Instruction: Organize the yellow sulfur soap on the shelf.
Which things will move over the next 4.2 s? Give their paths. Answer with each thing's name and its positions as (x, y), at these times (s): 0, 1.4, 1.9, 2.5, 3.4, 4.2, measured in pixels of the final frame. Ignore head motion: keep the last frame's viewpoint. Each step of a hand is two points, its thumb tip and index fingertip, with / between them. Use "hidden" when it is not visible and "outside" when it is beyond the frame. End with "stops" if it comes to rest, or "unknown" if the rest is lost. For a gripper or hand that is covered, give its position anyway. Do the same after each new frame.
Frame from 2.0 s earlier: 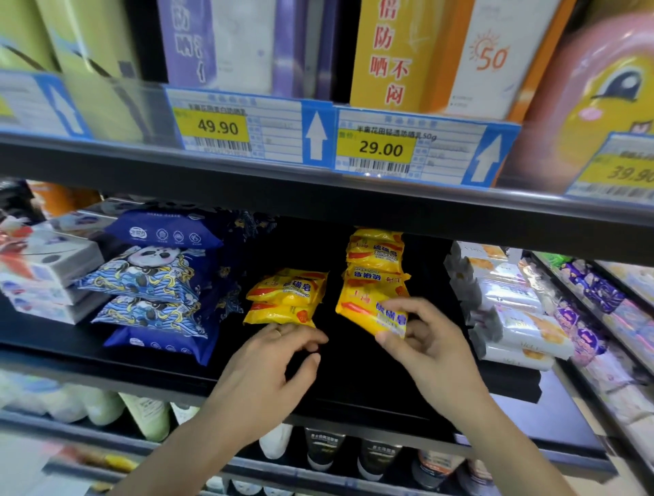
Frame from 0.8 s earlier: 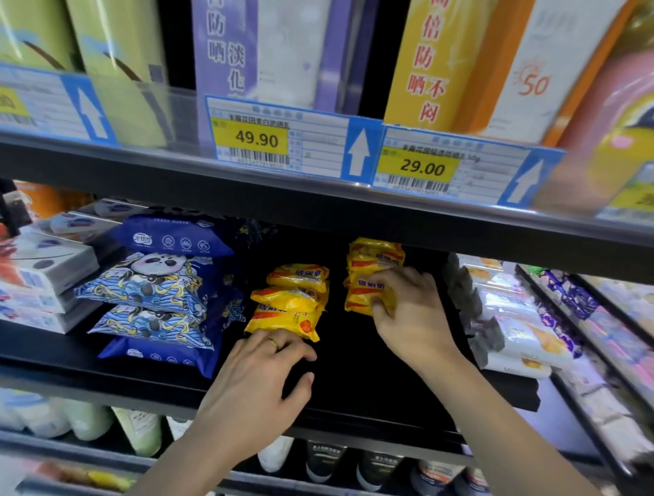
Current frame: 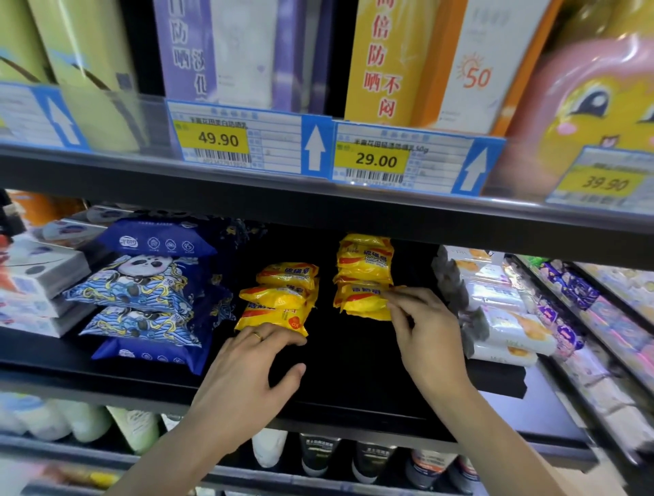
yellow sulfur soap packet: (366, 301) (375, 348) (363, 338) (364, 344) (379, 345) (363, 337)
left hand: (302, 366)/(307, 342) (344, 355)/(343, 333) (343, 341)/(334, 322) (345, 340)/(340, 321) (350, 360)/(357, 315) (342, 340)/(345, 317)
right hand: (393, 306)/(384, 294) (375, 377)/(377, 330) (377, 378)/(377, 324) (384, 377)/(372, 344) (396, 354)/(386, 333) (380, 369)/(393, 314)

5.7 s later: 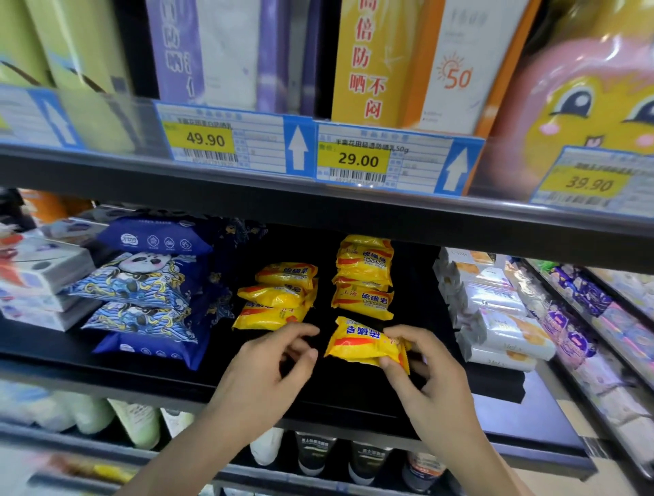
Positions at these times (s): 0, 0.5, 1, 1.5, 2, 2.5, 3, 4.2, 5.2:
yellow sulfur soap packet: (367, 345) (271, 322) (242, 341) stops
yellow sulfur soap packet: (363, 300) (363, 300) (363, 300) (360, 299) (370, 322) (371, 343) (365, 343) (375, 345) (360, 342)
left hand: (313, 349)/(321, 334) (260, 397)/(269, 388) (257, 406)/(265, 396) (342, 376)/(351, 365) (340, 355)/(346, 317) (351, 342)/(343, 296) (339, 339)/(338, 301) (352, 360)/(360, 324) (342, 330)/(350, 332)
right hand: (384, 361)/(385, 336) (290, 337)/(283, 314) (266, 360)/(263, 336) (364, 319)/(366, 290) (379, 340)/(379, 319) (384, 366)/(390, 309) (385, 371)/(376, 341) (390, 354)/(382, 329) (376, 378)/(386, 330)

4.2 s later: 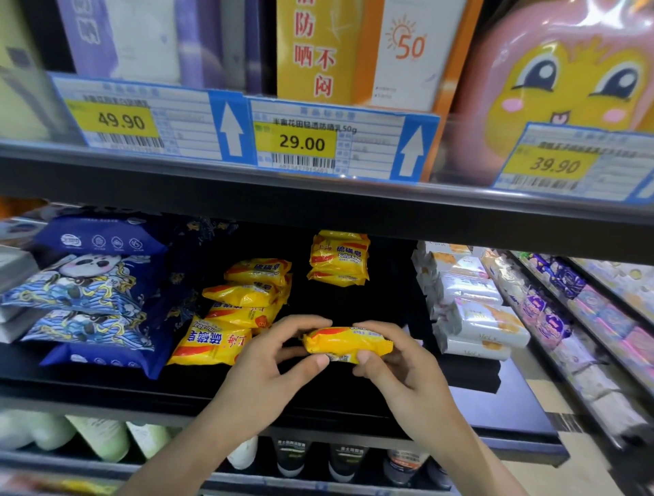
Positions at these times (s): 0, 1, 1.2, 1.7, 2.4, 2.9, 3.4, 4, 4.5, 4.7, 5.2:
yellow sulfur soap packet: (347, 343) (331, 340) (331, 344) (338, 346) (345, 346) (344, 347) (335, 340) (337, 353) (351, 344) (344, 321) (202, 314)
left hand: (324, 359)/(332, 322) (312, 328)/(321, 330) (312, 331)/(324, 326) (318, 327)/(312, 303) (318, 366)/(324, 313) (325, 356)/(327, 327) (319, 340)/(322, 323) (319, 340)/(305, 298) (308, 341)/(319, 322) (292, 374)/(308, 359) (273, 409)/(280, 391)
right hand: (362, 352)/(355, 325) (350, 377)/(358, 327) (348, 380)/(343, 341) (351, 374)/(349, 341) (363, 355)/(358, 331) (361, 353)/(355, 338) (347, 369)/(378, 305) (336, 390)/(340, 356) (358, 371)/(363, 338) (349, 346)/(358, 317) (206, 328)/(213, 305)

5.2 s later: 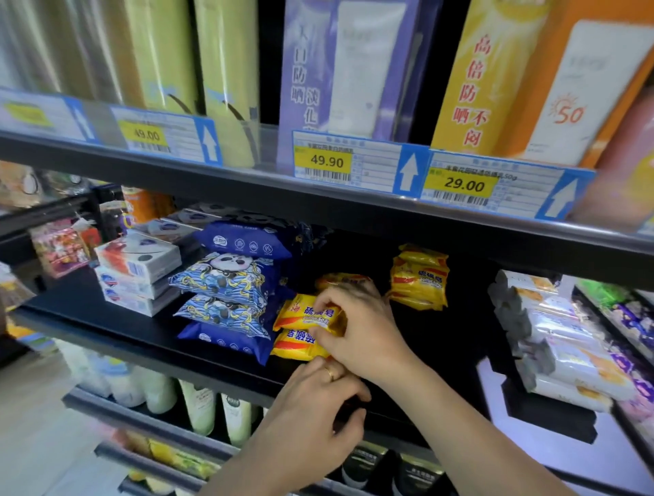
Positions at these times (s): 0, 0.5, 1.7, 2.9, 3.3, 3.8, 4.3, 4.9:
yellow sulfur soap packet: (419, 279) (416, 283) (433, 346) (435, 360) (441, 360) (441, 356) (428, 350) (432, 360)
left hand: (368, 411)/(372, 396) (381, 400)/(387, 389) (437, 386)/(410, 307) (387, 355)/(402, 313) (414, 382)/(429, 331) (426, 358)/(424, 331) (422, 345)/(422, 333) (423, 344)/(398, 318)
right hand: (310, 328)/(318, 308) (412, 307)/(412, 279) (444, 369)/(450, 334) (451, 389)/(450, 358) (464, 377)/(458, 348) (470, 367)/(455, 344) (446, 389)/(465, 334) (443, 394)/(447, 359)

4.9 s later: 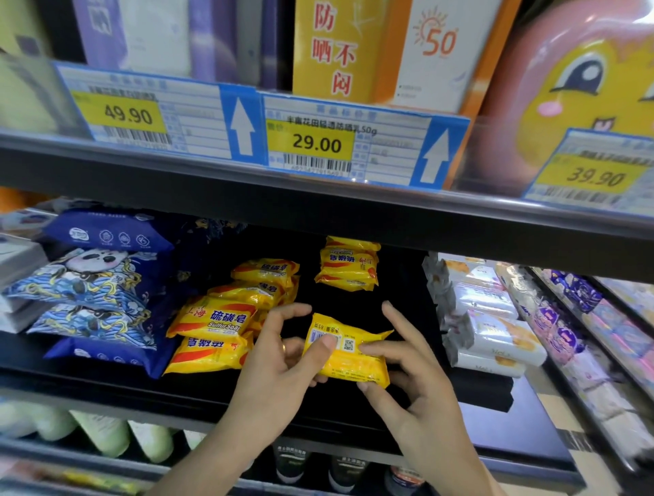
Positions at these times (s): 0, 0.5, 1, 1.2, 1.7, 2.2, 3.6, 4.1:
yellow sulfur soap packet: (346, 351) (354, 348) (360, 346) (357, 350) (355, 353) (351, 356) (242, 278) (242, 278)
left hand: (332, 336)/(310, 308) (300, 324)/(321, 311) (341, 363)/(330, 310) (338, 355)/(336, 317) (335, 352)/(332, 332) (338, 341)/(337, 330) (315, 381)/(327, 373) (316, 382)/(329, 350)
right hand: (360, 385)/(360, 349) (371, 366)/(374, 336) (378, 359)/(378, 335) (378, 360)/(374, 337) (378, 351)/(389, 314) (346, 386)/(352, 349) (347, 287)/(347, 253) (352, 297)/(353, 259)

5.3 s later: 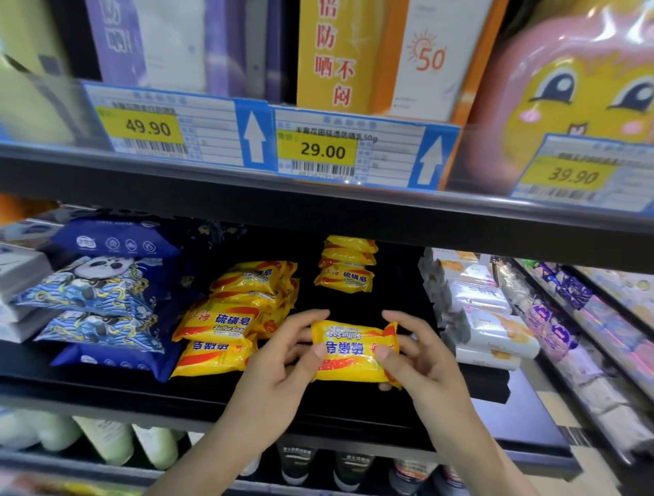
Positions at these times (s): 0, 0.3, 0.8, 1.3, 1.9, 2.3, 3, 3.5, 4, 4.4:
yellow sulfur soap packet: (355, 353) (357, 352) (353, 354) (347, 352) (344, 348) (350, 346) (355, 352) (353, 362) (343, 346) (337, 348)
left hand: (319, 345)/(324, 312) (306, 368)/(339, 324) (338, 373)/(344, 340) (326, 357)/(332, 327) (327, 347)/(327, 329) (331, 351)/(331, 337) (305, 376)/(337, 316) (336, 383)/(352, 343) (335, 360)/(330, 329) (334, 350)/(334, 334)
right hand: (380, 350)/(384, 316) (384, 348)/(387, 314) (379, 344)/(373, 320) (395, 338)/(377, 311) (361, 368)/(360, 332) (370, 356)/(375, 320) (383, 346)/(386, 313) (377, 349)/(378, 315) (396, 340)/(382, 319) (376, 361)/(391, 305)

